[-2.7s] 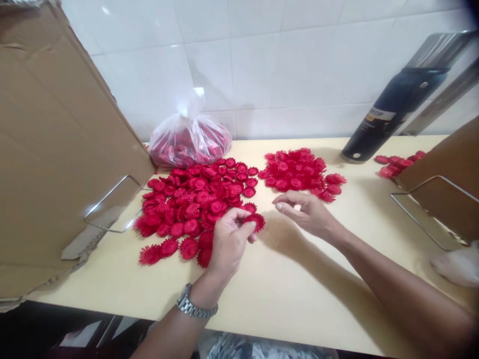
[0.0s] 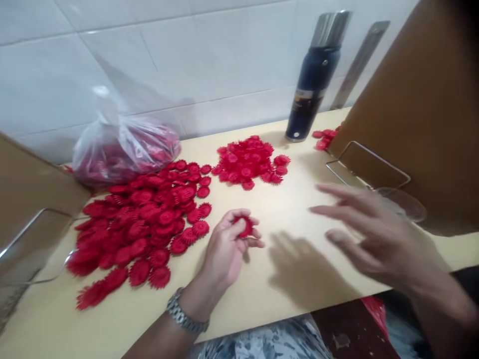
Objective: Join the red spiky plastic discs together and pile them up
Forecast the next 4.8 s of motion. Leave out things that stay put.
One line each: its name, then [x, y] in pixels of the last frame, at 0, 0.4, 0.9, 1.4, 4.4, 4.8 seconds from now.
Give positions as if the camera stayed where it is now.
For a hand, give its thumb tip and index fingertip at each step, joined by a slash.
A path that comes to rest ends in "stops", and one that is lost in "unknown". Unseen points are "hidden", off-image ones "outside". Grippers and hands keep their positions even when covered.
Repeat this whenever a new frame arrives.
stack of red spiky discs: [245, 227] [240, 233] [220, 223] [215, 236] hidden [230, 208]
left hand: [247, 218]/[246, 213] [233, 209]/[242, 218] [214, 204]/[223, 209] [203, 204]/[205, 228] [201, 193]/[213, 179] [223, 191]/[229, 192]
right hand: [328, 229]/[315, 213] [246, 257]/[238, 239] [232, 248]/[219, 227] [225, 218]/[214, 209] [188, 207]/[185, 172] [228, 169]/[219, 172]

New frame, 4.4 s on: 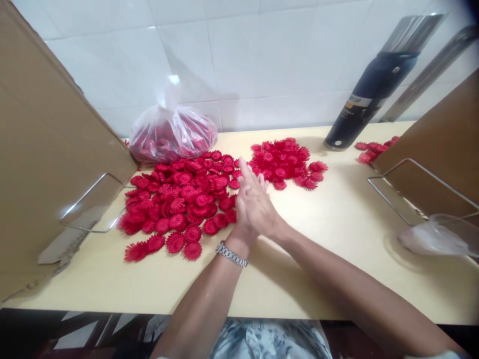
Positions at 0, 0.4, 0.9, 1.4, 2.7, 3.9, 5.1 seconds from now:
stack of red spiky discs: hidden [268, 201] [267, 201] [260, 209] [257, 210] [260, 216] [263, 213]
left hand: [242, 182]/[254, 171] [263, 184]/[271, 186] [267, 203]/[265, 186] [263, 204]/[259, 206] [255, 208]/[254, 201] [251, 212]/[257, 205] [253, 211]/[262, 205]
right hand: [243, 190]/[238, 159] [278, 163]/[262, 166] [270, 204]/[263, 199] [267, 202]/[268, 202] [290, 188]/[290, 194] [281, 194]/[285, 203] [271, 205]/[273, 213]

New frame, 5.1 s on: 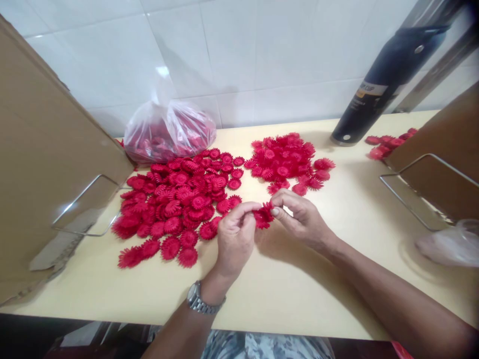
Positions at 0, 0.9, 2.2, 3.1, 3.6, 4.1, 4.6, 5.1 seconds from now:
left hand: [251, 215]/[261, 209] [266, 216]/[267, 224] [263, 214]/[257, 225] [265, 215]/[261, 210] [267, 218]/[261, 205] [264, 216]/[261, 208] [251, 214]/[251, 203] [253, 211]/[252, 204]
right hand: [271, 209]/[273, 217] [271, 206]/[273, 216] [286, 191]/[294, 197] [261, 218]/[266, 220] [270, 212]/[268, 219] [275, 212]/[273, 222] [292, 187]/[295, 198] [300, 176]/[293, 189]

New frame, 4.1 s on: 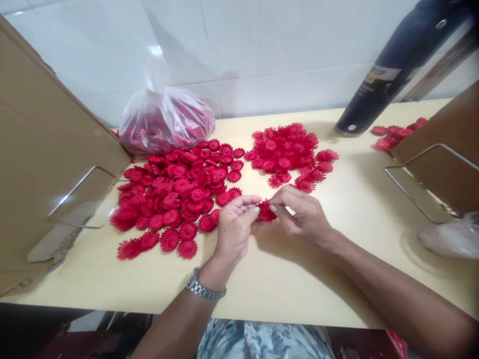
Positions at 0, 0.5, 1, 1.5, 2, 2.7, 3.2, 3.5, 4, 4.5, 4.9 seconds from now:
stack of red spiky discs: [265, 211] [256, 208] [256, 207] [264, 211] [267, 213] [269, 211] [270, 215] [270, 215] [267, 207] [264, 210] [259, 205]
left hand: [264, 209]/[261, 200] [251, 206]/[251, 195] [253, 203]/[252, 196] [268, 210]/[263, 197] [264, 208]/[263, 199] [267, 205]/[262, 198] [269, 207]/[264, 199] [267, 210]/[266, 201] [259, 210]/[263, 207] [251, 210]/[254, 209] [250, 207]/[263, 213]
right hand: [276, 204]/[274, 214] [294, 178]/[297, 190] [302, 167]/[294, 181] [268, 211]/[267, 216] [274, 207]/[275, 216] [282, 195]/[278, 194] [272, 212]/[275, 223] [276, 210]/[278, 219] [277, 196]/[280, 207] [289, 184]/[291, 197] [285, 194]/[287, 203]

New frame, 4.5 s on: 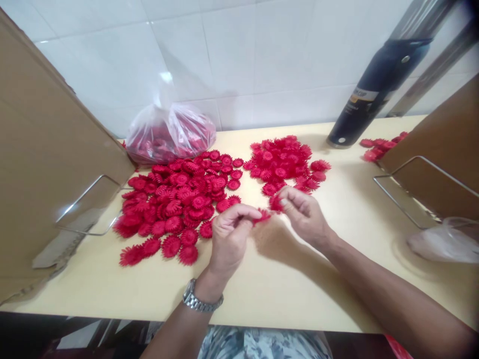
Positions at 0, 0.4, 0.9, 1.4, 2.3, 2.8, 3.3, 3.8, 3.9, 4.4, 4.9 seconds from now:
stack of red spiky discs: [261, 215] [257, 212] [265, 215] [250, 205] [266, 209] [262, 211] [265, 214] [261, 227] [262, 228] [260, 216] [263, 216]
red spiky disc: [276, 202] [279, 205] [270, 210] [274, 210] [288, 196] [288, 196] hidden hidden hidden hidden hidden
left hand: [249, 216]/[252, 215] [249, 214]/[261, 219] [266, 218]/[264, 226] [253, 209]/[256, 215] [267, 216]/[261, 227] [261, 213]/[257, 196] [265, 213]/[261, 220] [262, 210]/[254, 230] [263, 211]/[255, 232] [262, 213]/[257, 224] [263, 213]/[264, 216]
right hand: [284, 192]/[287, 204] [280, 200]/[283, 210] [270, 217]/[269, 218] [269, 210]/[281, 217] [286, 192]/[285, 181] [295, 184]/[292, 177] [265, 217]/[270, 223] [262, 222]/[265, 224] [262, 223]/[266, 225] [294, 186]/[298, 192] [267, 215]/[267, 217]

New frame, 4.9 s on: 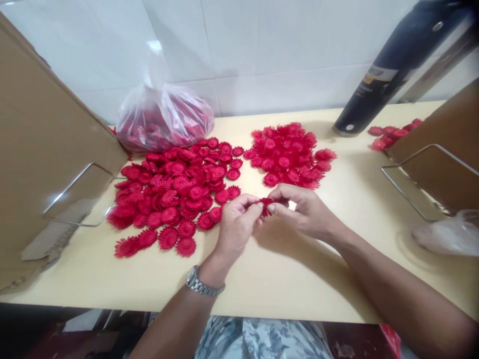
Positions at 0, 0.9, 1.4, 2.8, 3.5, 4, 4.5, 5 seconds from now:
left hand: [265, 205]/[265, 208] [266, 203]/[255, 223] [270, 212]/[265, 219] [262, 201]/[255, 215] [273, 208]/[267, 213] [273, 209]/[263, 217] [260, 202]/[256, 204] [264, 203]/[254, 208]
right hand: [269, 207]/[269, 208] [265, 213]/[267, 214] [273, 208]/[280, 211] [272, 201]/[272, 209] [273, 203]/[272, 204] [275, 204]/[278, 212] [291, 181]/[293, 187] [272, 203]/[271, 216]

